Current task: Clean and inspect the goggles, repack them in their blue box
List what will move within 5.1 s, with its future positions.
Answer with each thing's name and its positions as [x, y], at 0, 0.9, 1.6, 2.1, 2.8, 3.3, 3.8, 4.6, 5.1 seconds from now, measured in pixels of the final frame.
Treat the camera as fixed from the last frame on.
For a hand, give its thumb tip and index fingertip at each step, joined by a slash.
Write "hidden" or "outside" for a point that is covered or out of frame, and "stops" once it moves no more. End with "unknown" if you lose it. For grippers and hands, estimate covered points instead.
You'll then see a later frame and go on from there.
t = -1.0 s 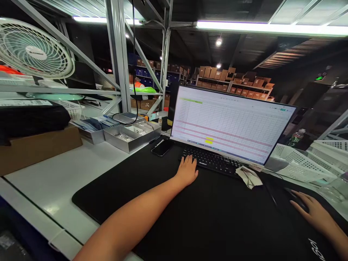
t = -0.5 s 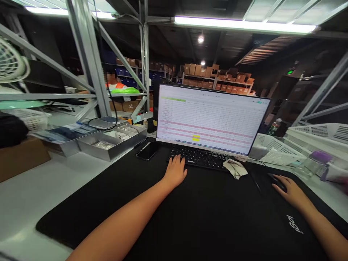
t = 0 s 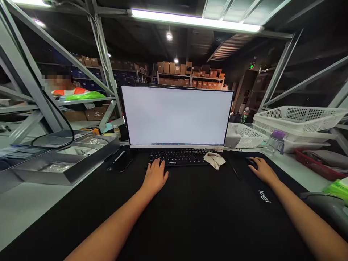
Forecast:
left hand: [165, 171]/[163, 161] [166, 174]/[166, 163] [168, 173]/[170, 168] [167, 175]/[171, 177] stops

